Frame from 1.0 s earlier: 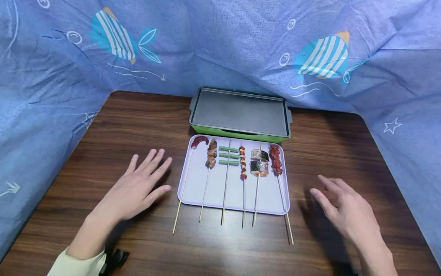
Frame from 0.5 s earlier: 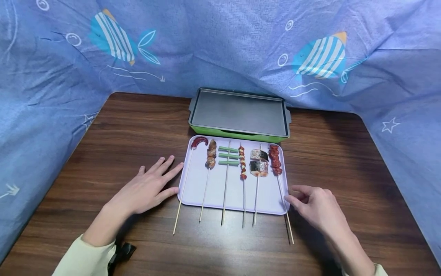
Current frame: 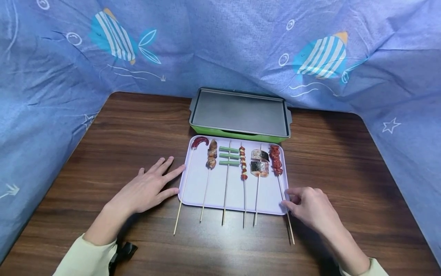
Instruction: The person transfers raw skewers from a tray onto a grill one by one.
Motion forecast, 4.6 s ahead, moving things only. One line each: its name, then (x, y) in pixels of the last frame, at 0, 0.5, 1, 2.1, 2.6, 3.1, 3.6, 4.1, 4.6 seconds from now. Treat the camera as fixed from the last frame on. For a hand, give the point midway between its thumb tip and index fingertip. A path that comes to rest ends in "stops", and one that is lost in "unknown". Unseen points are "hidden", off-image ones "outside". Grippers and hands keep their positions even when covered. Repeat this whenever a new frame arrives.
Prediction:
red meat skewer: (277, 167) (277, 168) (279, 171) (304, 126) (295, 109) (282, 113) (280, 115) stops
right hand: (284, 200) (283, 199) (290, 206) (311, 165) (303, 144) (289, 140) (286, 139) stops

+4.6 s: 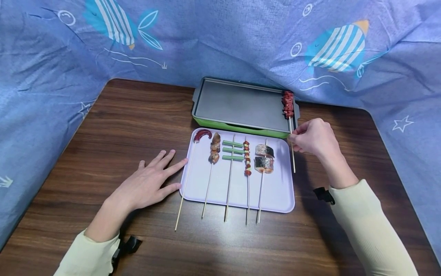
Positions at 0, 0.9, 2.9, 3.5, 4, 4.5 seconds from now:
fish chunk skewer: (264, 165) (264, 165) (267, 166) (266, 172) (269, 176) (280, 158)
right hand: (294, 138) (302, 151) (270, 194) (273, 204) (279, 212) (289, 199)

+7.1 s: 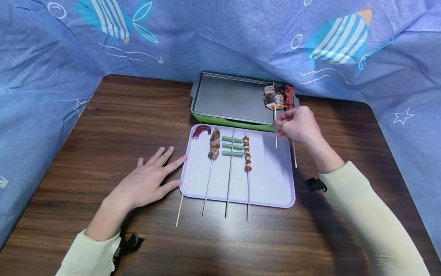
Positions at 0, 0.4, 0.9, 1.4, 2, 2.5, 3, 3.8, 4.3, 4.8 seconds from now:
red and yellow kebab skewer: (247, 162) (247, 162) (247, 162) (247, 162) (247, 162) (247, 162) (248, 162) (254, 160) (254, 159) (253, 151)
right hand: (277, 123) (278, 124) (276, 123) (280, 132) (256, 182) (248, 188) (248, 187) (258, 188) (261, 188) (260, 184)

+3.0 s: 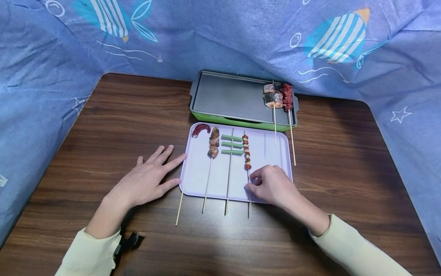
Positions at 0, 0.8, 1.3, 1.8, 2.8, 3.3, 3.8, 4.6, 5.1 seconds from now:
red and yellow kebab skewer: (247, 160) (253, 159) (253, 158) (253, 150) (267, 103) (265, 93) (262, 94) (260, 98) (260, 99)
right hand: (248, 185) (258, 186) (260, 186) (260, 182) (269, 136) (267, 120) (262, 116) stops

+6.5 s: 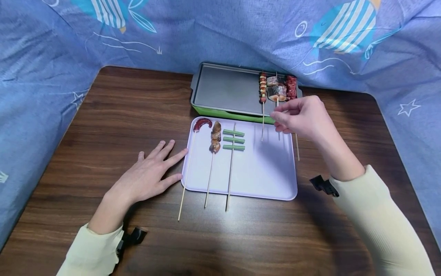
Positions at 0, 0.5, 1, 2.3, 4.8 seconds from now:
green bean skewer: (233, 147) (233, 147) (233, 147) (233, 147) (254, 78)
right hand: (273, 115) (259, 158) (237, 176) (235, 181) (252, 113)

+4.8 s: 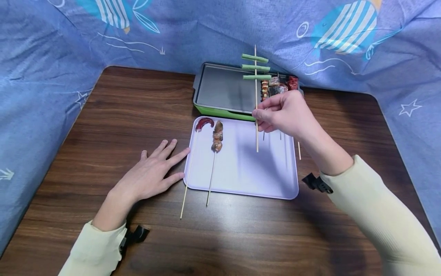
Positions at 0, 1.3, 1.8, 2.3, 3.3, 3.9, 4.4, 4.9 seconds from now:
green bean skewer: (256, 77) (253, 85) stops
right hand: (254, 113) (251, 109) (249, 109) (250, 109) (253, 112) (243, 144) (222, 168) (212, 175)

